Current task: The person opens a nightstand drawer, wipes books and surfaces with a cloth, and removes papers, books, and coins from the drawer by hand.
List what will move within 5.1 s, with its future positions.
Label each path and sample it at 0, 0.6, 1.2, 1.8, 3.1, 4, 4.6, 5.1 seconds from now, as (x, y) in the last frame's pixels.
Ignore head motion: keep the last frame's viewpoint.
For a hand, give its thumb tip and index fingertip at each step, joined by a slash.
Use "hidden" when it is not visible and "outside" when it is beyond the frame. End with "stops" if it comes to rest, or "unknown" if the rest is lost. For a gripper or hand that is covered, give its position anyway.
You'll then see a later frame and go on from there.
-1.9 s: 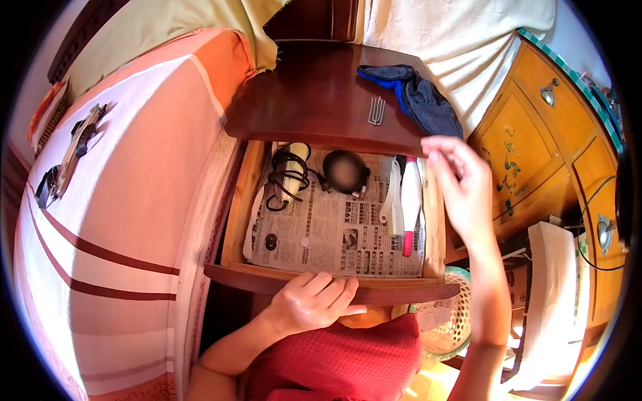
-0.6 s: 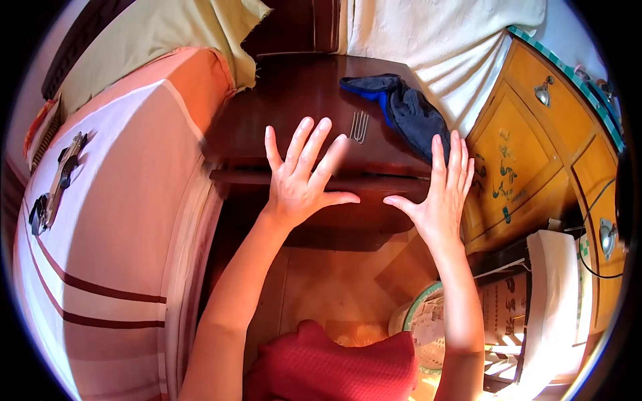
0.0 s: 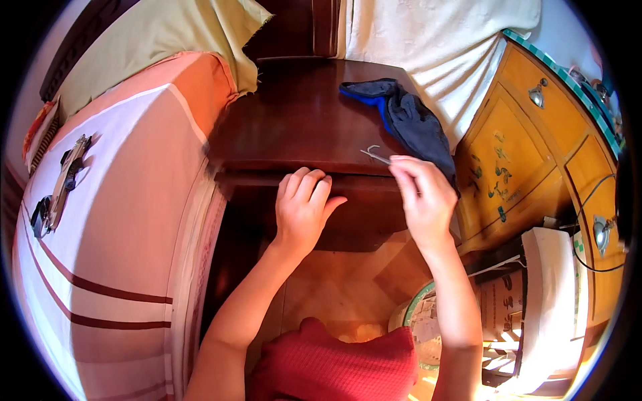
upper wooden nightstand drawer: (336, 200) (336, 200) (329, 203) (326, 211) (328, 193) stops
metal pronged curtain hook: (378, 156) (419, 192) (407, 206) (430, 212) hidden hidden hidden hidden
gray and blue cloth: (411, 118) (411, 118) (411, 118) (411, 118) (411, 118) (254, 178) (349, 231) (381, 213)
left hand: (340, 198)/(329, 180) (264, 197)/(214, 187) (263, 192)/(218, 177) (255, 225)/(211, 204) (316, 178)/(257, 141) (238, 203)/(197, 168) (246, 163)/(266, 164) (283, 156)/(309, 161)
right hand: (398, 169)/(401, 164) (439, 196)/(438, 194) (428, 202)/(427, 200) (453, 210)/(454, 208) (388, 125)/(401, 88) (275, 179)/(265, 173) (410, 203)/(410, 199) (473, 213)/(458, 199)

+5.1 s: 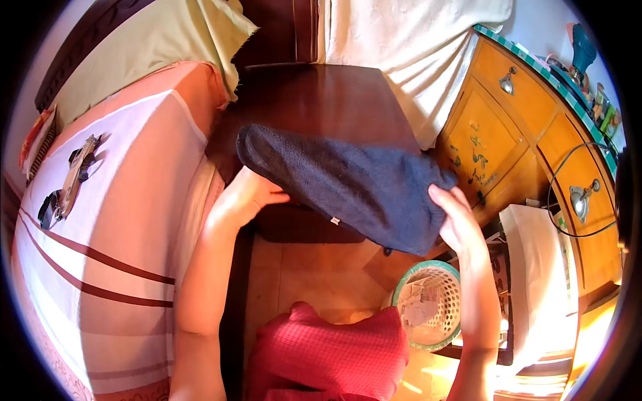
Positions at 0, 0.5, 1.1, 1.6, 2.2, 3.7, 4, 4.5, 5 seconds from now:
gray and blue cloth: (351, 186) (381, 228) (376, 157) (320, 117) (260, 144) (363, 209) (369, 216) (258, 192) (290, 218)
left hand: (269, 145)/(291, 151) (307, 193)/(318, 210) (312, 136)/(289, 110) (237, 167)/(228, 153) (218, 193)/(210, 177) (260, 241)/(264, 236) (257, 238)/(255, 224) (252, 245)/(244, 228) (250, 247)/(243, 228)
right hand: (434, 184)/(423, 176) (446, 214)/(440, 179) (407, 83)/(438, 65) (297, 92)/(318, 75) (230, 124)/(232, 107) (355, 212)/(347, 202) (361, 214)/(352, 206) (274, 205)/(265, 196) (306, 227)/(295, 217)

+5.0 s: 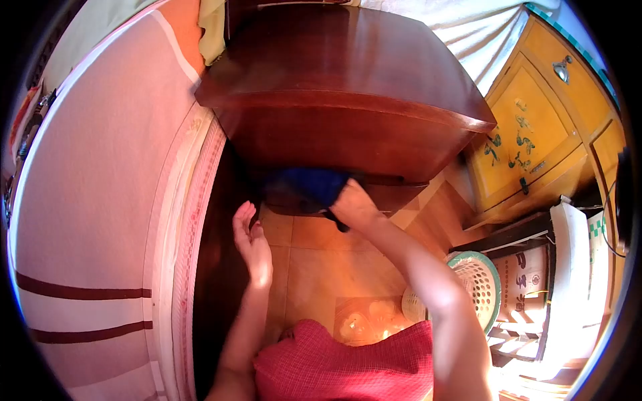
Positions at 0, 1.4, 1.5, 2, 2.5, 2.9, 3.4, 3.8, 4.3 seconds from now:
gray and blue cloth: (309, 188) (400, 295) (400, 296) (464, 201) (426, 95) stops
lower wooden nightstand drawer: (376, 198) (334, 217) (334, 218) (334, 225) stops
white gooseneck phone holder: hidden (333, 221) (333, 221) (333, 221) (333, 221) (327, 226) (323, 232) (332, 242) (361, 273)
left hand: (256, 226)/(248, 202) (273, 260)/(233, 240) (272, 260)/(230, 240) (301, 268)/(302, 243) (307, 265)/(306, 248) (310, 273)/(307, 255) (311, 283)/(309, 265) (307, 273)/(288, 247) (249, 246)/(220, 215)
right hand: (330, 202)/(317, 188) (419, 272)/(430, 247) (420, 272)/(430, 247) (521, 176)/(513, 144) (393, 170)/(387, 153) (358, 246)/(354, 226) (364, 255)/(357, 235) (400, 277)/(389, 256) (499, 342)/(491, 301)

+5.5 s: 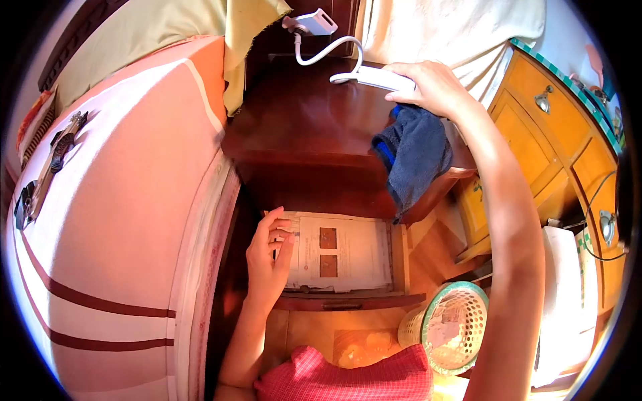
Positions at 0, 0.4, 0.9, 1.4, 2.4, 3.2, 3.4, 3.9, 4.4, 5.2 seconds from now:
white gooseneck phone holder: (351, 72) (347, 89) (355, 94) stops
printed medical report sheet: (337, 253) (337, 253) (337, 253) (337, 252) (343, 235) (350, 260) (353, 263) (364, 277) (413, 292) (504, 317)
left hand: (295, 236)/(282, 211) (296, 238)/(290, 218) (275, 243)/(273, 226) (284, 254)/(283, 238) (247, 244)/(268, 225) (292, 243)/(299, 237) (295, 245)/(301, 239) (297, 242)/(309, 240) (377, 269)/(374, 255) (449, 334)/(465, 331)
right hand: (391, 97)/(389, 73) (393, 112)/(392, 87) (335, 262)/(331, 243) (348, 255)/(354, 220) (403, 243)/(399, 240) (414, 271)/(408, 271) (414, 275)/(408, 277) (413, 269)/(414, 254) (456, 262)/(447, 256) (509, 318)/(509, 310)

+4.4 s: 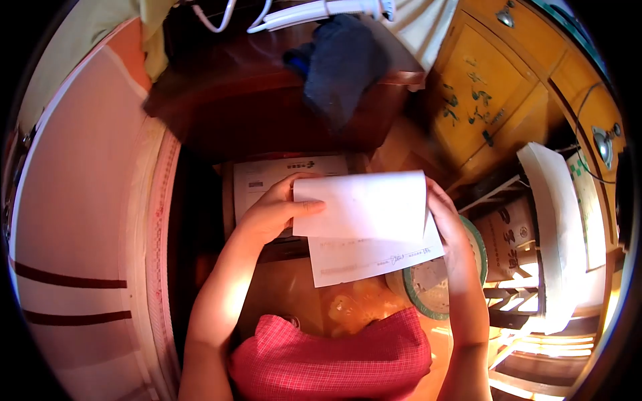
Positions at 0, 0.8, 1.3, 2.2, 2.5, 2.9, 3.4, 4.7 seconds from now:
printed medical report sheet: (368, 223) (493, 250) (423, 264) hidden hidden hidden hidden hidden
white China Post envelope: (276, 178) (276, 178) (276, 178) (276, 178) (276, 178) (276, 178) (290, 197) (278, 199)
left hand: (324, 201)/(323, 188) (434, 274)/(453, 269) (409, 263)/(411, 261) (356, 219)/(362, 209) (258, 201)/(248, 183) (269, 212)/(243, 181) (265, 208)/(244, 182) (244, 214)/(245, 199)
right hand: (425, 185)/(413, 180) (503, 252)/(502, 241) (420, 283)/(428, 248) (430, 282)/(423, 239) (392, 241)/(393, 230) (334, 229)/(326, 201) (323, 233)/(321, 201) (340, 38)/(353, 23)

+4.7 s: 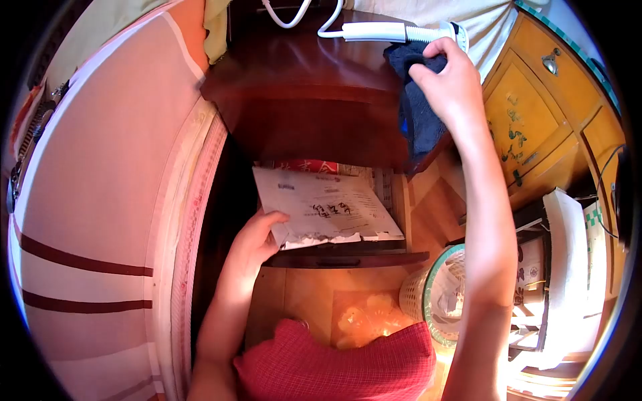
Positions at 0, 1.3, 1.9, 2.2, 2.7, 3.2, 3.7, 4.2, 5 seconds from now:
gray and blue cloth: (419, 95) (348, 217) (344, 217) (368, 219) (373, 219) (422, 224) (533, 231) (463, 305) (460, 232)
white China Post envelope: (326, 208) (310, 250) (302, 243) (301, 241) (304, 242) (325, 246) (416, 241) (469, 174) (375, 29)
left hand: (285, 216)/(286, 201) (280, 288)/(275, 259) (276, 285)/(271, 258) (276, 284)/(273, 255) (269, 287)/(264, 259) (257, 290)/(261, 257) (307, 272)/(307, 224) (397, 202)/(376, 151) (314, 5)/(318, 16)
right hand: (418, 65)/(431, 53) (333, 207)/(328, 188) (341, 213)/(339, 182) (368, 214)/(370, 182) (385, 244)/(380, 217) (431, 224)/(428, 193) (517, 258)/(504, 230) (476, 317)/(481, 250) (487, 212)/(468, 179)

